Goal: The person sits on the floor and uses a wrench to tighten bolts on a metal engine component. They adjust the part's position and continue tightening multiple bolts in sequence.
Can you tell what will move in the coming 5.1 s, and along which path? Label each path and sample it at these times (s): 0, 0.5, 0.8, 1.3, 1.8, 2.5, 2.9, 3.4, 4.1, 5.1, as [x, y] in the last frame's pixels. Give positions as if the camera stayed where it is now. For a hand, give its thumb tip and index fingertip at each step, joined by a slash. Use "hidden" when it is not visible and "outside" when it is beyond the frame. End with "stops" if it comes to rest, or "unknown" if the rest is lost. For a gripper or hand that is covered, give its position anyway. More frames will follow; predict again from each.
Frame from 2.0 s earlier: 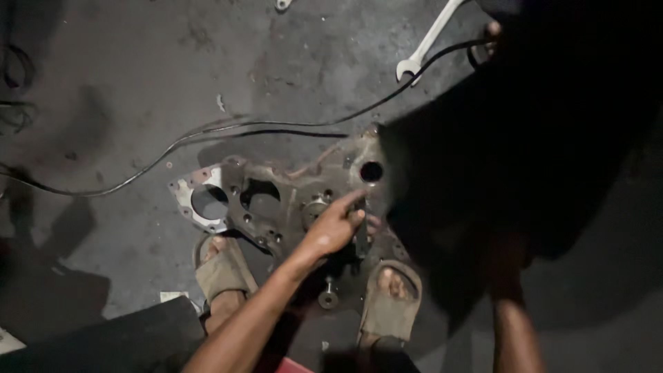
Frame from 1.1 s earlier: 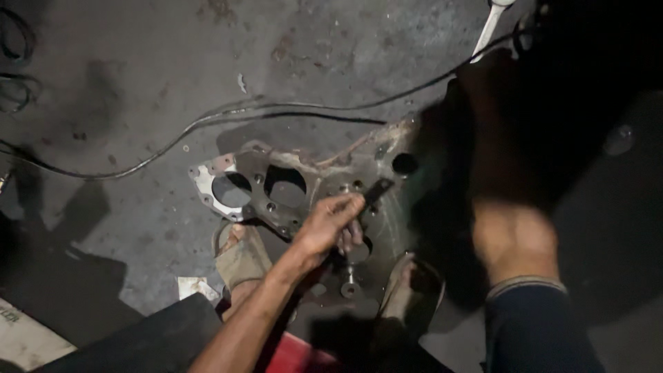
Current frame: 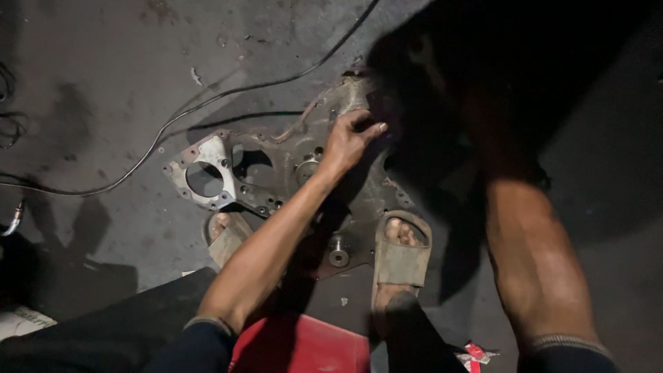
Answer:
large silver open-end wrench: [448, 95] [444, 103] [444, 112] [448, 124] [422, 118] [424, 131] [421, 120] [407, 131] [402, 139] [405, 148]
dark flat metal scraper blade: [367, 124] [377, 122] [377, 124] [383, 125] [386, 127] [382, 126] [386, 132] [384, 132] [386, 136] [388, 139]
left hand: [386, 127]/[378, 117] [393, 129]/[388, 114] [396, 129]/[384, 113] [396, 129]/[386, 113] [385, 132]/[389, 108] [385, 130]/[381, 111] [391, 131]/[385, 115] [394, 135]/[386, 122] [383, 149]/[388, 134] [383, 151]/[392, 135]
right hand: [463, 106]/[472, 84] [455, 123]/[463, 99] [446, 124]/[453, 124] [452, 147]/[455, 109] [426, 145]/[413, 93] [419, 150]/[419, 113] [426, 146]/[421, 106] [413, 155]/[408, 121] [416, 168]/[408, 129] [414, 171]/[409, 138]

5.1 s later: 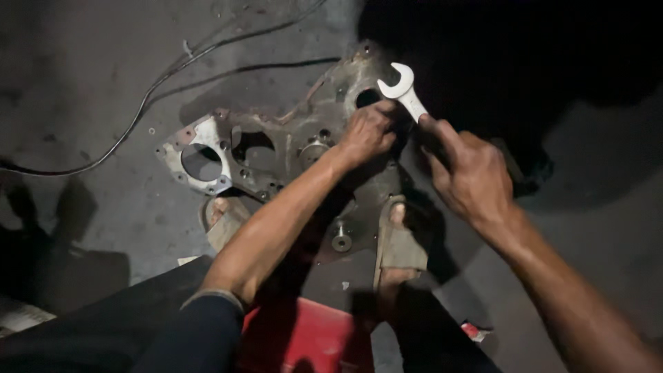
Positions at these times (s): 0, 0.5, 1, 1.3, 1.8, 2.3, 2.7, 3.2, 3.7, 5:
large silver open-end wrench: [431, 128] [437, 125] [439, 124] [493, 116] [455, 114] [446, 124] [462, 109] [466, 111] [453, 118] [469, 129]
dark flat metal scraper blade: [398, 119] [403, 118] [402, 118] [410, 103] [407, 108] [404, 112] [408, 112] [411, 113] [404, 118] [411, 117]
left hand: [392, 132]/[402, 115] [397, 132]/[402, 116] [401, 132]/[410, 115] [403, 116]/[408, 101] [388, 126]/[402, 103] [390, 129]/[397, 105] [401, 123]/[407, 104] [399, 129]/[406, 106] [390, 137]/[386, 126] [395, 135]/[405, 120]
right hand: [432, 154]/[430, 118] [439, 153]/[438, 119] [437, 148]/[439, 119] [485, 128]/[498, 107] [444, 132]/[444, 107] [440, 146]/[442, 124] [454, 119]/[463, 94] [454, 120]/[465, 101] [440, 130]/[448, 113] [452, 168]/[467, 140]

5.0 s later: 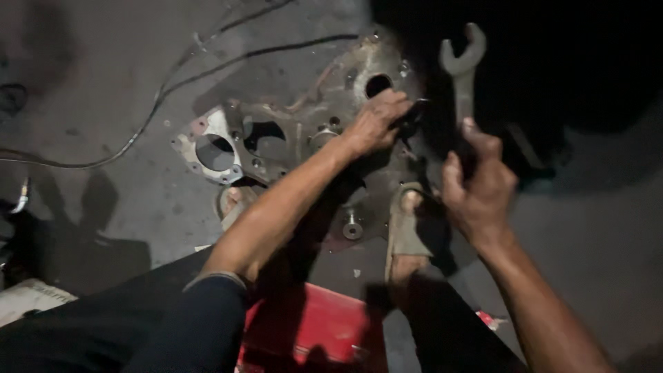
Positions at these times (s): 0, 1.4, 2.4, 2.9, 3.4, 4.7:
large silver open-end wrench: [466, 124] [442, 136] [451, 135] [442, 139] [476, 132] [411, 158]
dark flat metal scraper blade: [410, 115] [403, 135] [407, 134] [404, 137] [385, 118] [380, 147]
left hand: [395, 133]/[404, 118] [386, 150]/[396, 131] [396, 151]/[402, 132] [394, 158]/[396, 140] [391, 132]/[386, 124] [378, 154]/[381, 135]
right hand: [451, 163]/[464, 134] [444, 159]/[448, 130] [447, 162]/[453, 134] [438, 168]/[441, 141] [470, 151]/[480, 132] [412, 193]/[413, 160]

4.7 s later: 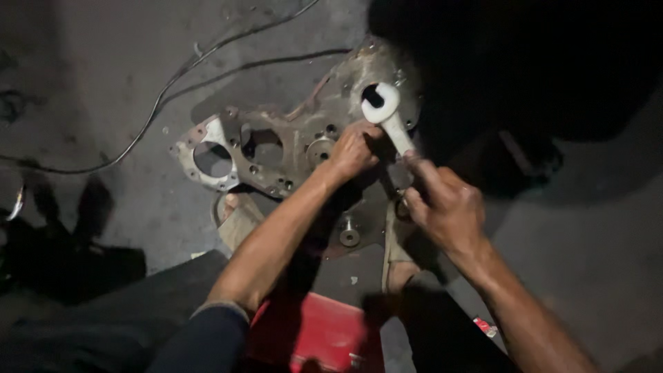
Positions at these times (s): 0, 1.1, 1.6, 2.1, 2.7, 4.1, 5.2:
large silver open-end wrench: [410, 155] [418, 156] [415, 161] [406, 163] [424, 168] [399, 192] [408, 197]
dark flat metal scraper blade: [379, 145] [391, 141] [391, 145] [389, 147] [394, 151] hidden hidden
left hand: [378, 152]/[381, 133] [383, 156]/[384, 139] [387, 162]/[387, 145] [382, 162]/[377, 152] [387, 166]/[390, 143] [375, 167]/[377, 149] [376, 170]/[385, 151]
right hand: [410, 190]/[412, 157] [415, 191]/[418, 157] [417, 198]/[420, 166] [409, 195]/[412, 170] [420, 189]/[423, 168] [399, 229]/[400, 194] [404, 223]/[404, 201]

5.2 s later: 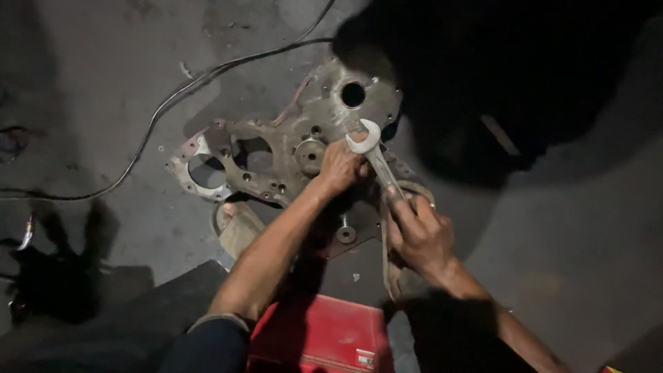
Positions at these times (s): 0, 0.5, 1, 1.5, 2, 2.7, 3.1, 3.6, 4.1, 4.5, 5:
large silver open-end wrench: [392, 186] [392, 178] [389, 184] [387, 187] [385, 181] [388, 187] [367, 198] [388, 179] stops
left hand: [364, 166]/[370, 147] [366, 161]/[368, 147] [368, 168]/[371, 154] [363, 168]/[367, 150] [368, 169]/[374, 149] [371, 171]/[370, 156] [374, 153]/[365, 151] [380, 152]/[367, 143] [382, 155]/[370, 153] [380, 153]/[369, 148] [387, 156]/[376, 153]
right hand: [391, 212]/[387, 191] [393, 212]/[391, 184] [392, 216]/[390, 186] [389, 215]/[387, 188] [388, 211]/[385, 181] [387, 214]/[385, 186] [378, 223]/[368, 195] [392, 212]/[387, 182] [392, 219]/[386, 196] stops

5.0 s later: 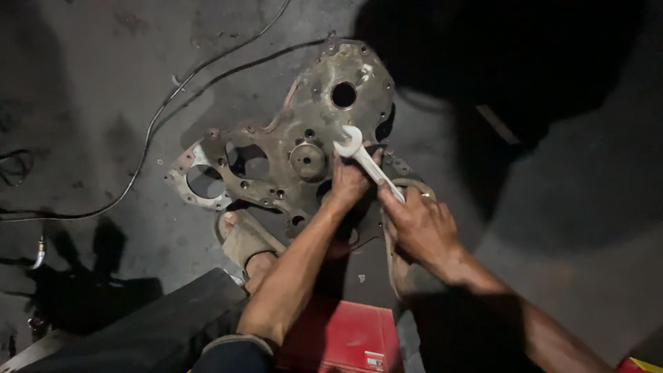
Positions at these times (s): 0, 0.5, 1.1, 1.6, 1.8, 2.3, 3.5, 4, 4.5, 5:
large silver open-end wrench: [381, 181] [378, 180] [378, 180] [378, 194] [383, 191] [390, 189] [396, 196] [394, 190] stops
dark flat metal scraper blade: [373, 150] [372, 155] [375, 149] [378, 161] [378, 163] [383, 160] [386, 168] stops
left hand: [383, 154]/[371, 152] [381, 157]/[369, 153] [383, 155]/[376, 147] [383, 167]/[381, 156] [381, 167]/[375, 156] [385, 168]/[379, 155] [387, 171]/[380, 161] [387, 165]/[381, 157] [390, 170]/[385, 158] [395, 168]/[386, 158]
right hand: [391, 217]/[383, 194] [386, 211]/[377, 187] [389, 210]/[376, 184] [393, 227]/[377, 202] [390, 220]/[380, 194] [393, 214]/[386, 193] [406, 226]/[398, 202] [403, 219]/[397, 200] [400, 222]/[395, 200] [404, 213]/[397, 192]

